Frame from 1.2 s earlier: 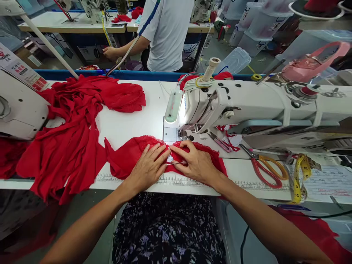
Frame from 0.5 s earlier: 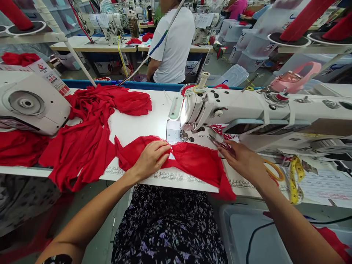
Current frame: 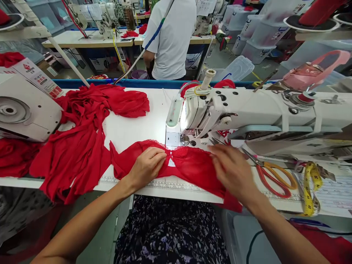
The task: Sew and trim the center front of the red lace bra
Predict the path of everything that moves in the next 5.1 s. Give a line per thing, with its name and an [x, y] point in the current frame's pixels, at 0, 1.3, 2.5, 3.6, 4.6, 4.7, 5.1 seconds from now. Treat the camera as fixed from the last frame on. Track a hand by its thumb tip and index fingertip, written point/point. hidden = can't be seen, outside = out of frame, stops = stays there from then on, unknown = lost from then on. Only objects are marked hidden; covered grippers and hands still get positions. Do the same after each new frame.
red lace bra: [172, 159] [172, 157] [170, 167] [162, 186] [135, 213] [136, 212] [153, 211]
left hand: [164, 158]/[169, 156] [166, 159]/[172, 156] [164, 158]/[164, 157] [158, 172]/[159, 174] [134, 186]/[132, 187] [134, 186]/[132, 187] [156, 189]/[162, 187]
right hand: [213, 155]/[207, 146] [177, 162]/[175, 156] [180, 161]/[179, 159] [177, 189]/[172, 186] [149, 201]/[143, 202] [150, 208]/[145, 210] [146, 218]/[153, 195]

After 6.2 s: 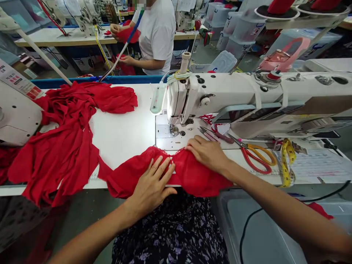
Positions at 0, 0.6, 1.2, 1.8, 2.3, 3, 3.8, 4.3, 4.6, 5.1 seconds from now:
red lace bra: [174, 167] [169, 160] [169, 160] [169, 160] [169, 159] [169, 159] [169, 159] [170, 160] [170, 159] [129, 198]
left hand: [178, 191]/[176, 165] [164, 169]/[169, 159] [164, 174]/[170, 159] [164, 174]/[171, 160] [165, 173]/[170, 156] [165, 173]/[169, 157] [165, 174]/[169, 157] [164, 154]/[161, 140] [164, 150]/[161, 152] [130, 173]/[127, 174]
right hand: [187, 147]/[188, 148] [177, 165]/[173, 152] [173, 166]/[169, 151] [174, 166]/[170, 151] [174, 166]/[170, 150] [173, 165]/[169, 150] [174, 166]/[171, 148] [192, 148]/[190, 137] [194, 160]/[195, 158] [141, 177]/[132, 171]

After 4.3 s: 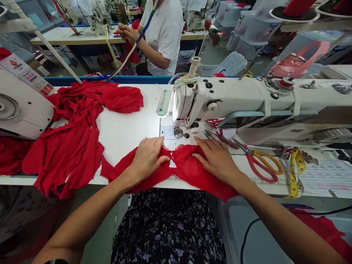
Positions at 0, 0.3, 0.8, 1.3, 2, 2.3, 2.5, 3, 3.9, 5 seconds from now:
red lace bra: [173, 161] [173, 161] [132, 197] [135, 195] [135, 183] [95, 184] [137, 161] [146, 157] [141, 148] [143, 147]
left hand: [168, 155]/[165, 141] [167, 151]/[165, 153] [134, 173]/[131, 173] [140, 181]/[143, 183] [128, 191]/[135, 192] [103, 152]/[104, 152] [156, 136]/[156, 139] [170, 137]/[169, 137] [168, 149]/[174, 145] [172, 143]/[175, 142]
right hand: [196, 151]/[195, 140] [198, 164]/[198, 162] [144, 178]/[136, 171] [147, 180]/[151, 183] [146, 190]/[138, 192] [110, 161]/[114, 163] [158, 146]/[161, 152] [173, 147]/[172, 143] unknown

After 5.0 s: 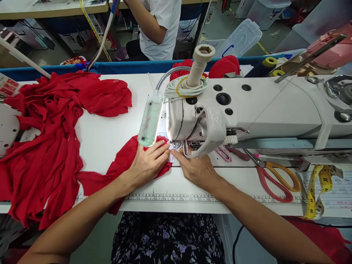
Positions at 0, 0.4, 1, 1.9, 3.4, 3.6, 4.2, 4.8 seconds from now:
red lace bra: [131, 165] [131, 164] [130, 163] [128, 163] [121, 173] [130, 173] outside [163, 188]
left hand: [166, 158]/[170, 156] [166, 158]/[170, 156] [167, 157]/[172, 153] [167, 157]/[172, 153] [160, 162]/[164, 157] [142, 145]/[141, 137] outside [147, 165]/[150, 154]
right hand: [182, 158]/[171, 149] [183, 159]/[171, 149] [182, 159]/[171, 148] [193, 148]/[185, 147] [184, 158]/[176, 156] [183, 159]/[176, 159] outside/[130, 234] [195, 179]/[188, 168]

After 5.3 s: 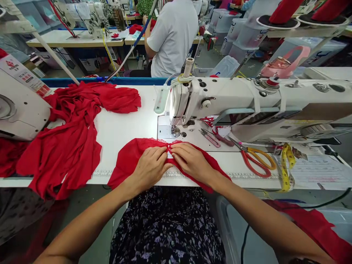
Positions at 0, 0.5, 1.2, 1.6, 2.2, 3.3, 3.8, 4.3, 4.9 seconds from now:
left hand: [171, 165]/[169, 156] [162, 159]/[169, 150] [164, 161]/[166, 143] [163, 163]/[168, 151] [163, 162]/[167, 151] [164, 162]/[168, 151] [163, 163]/[167, 153] [159, 158]/[166, 153] [165, 165]/[166, 145]
right hand: [177, 155]/[171, 153] [174, 159]/[172, 152] [173, 159]/[167, 145] [173, 160]/[170, 140] [173, 160]/[170, 143] [173, 160]/[170, 145] [174, 161]/[169, 146] [177, 163]/[171, 149] [178, 167]/[172, 146]

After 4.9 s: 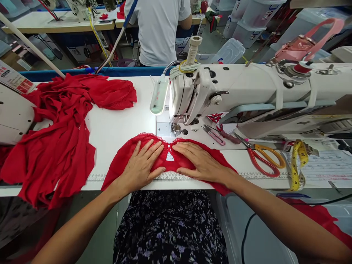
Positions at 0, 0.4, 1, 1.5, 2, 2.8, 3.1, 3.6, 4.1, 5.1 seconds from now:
red lace bra: [170, 157] [170, 156] [164, 156] [164, 158] [164, 158] [164, 158] [164, 158] [167, 155] [171, 177] [172, 179]
pink thread snips: [214, 136] [214, 136] [214, 136] [214, 136] [214, 136] [214, 136] [214, 136] [214, 136] [212, 132] [189, 164]
left hand: [165, 167]/[165, 146] [165, 167]/[165, 146] [157, 169]/[164, 162] [160, 172]/[162, 168] [166, 179]/[164, 167] [158, 152]/[157, 137] [160, 150]/[154, 150] [164, 149]/[160, 150] [162, 164]/[170, 169] [168, 172]/[169, 175]
right hand: [179, 170]/[172, 147] [179, 169]/[172, 147] [175, 157]/[161, 153] [173, 157]/[161, 152] [176, 156]/[163, 150] [171, 162]/[164, 157] [173, 159]/[166, 153] [185, 145]/[178, 144] [214, 143]/[209, 137] [191, 167]/[194, 162]

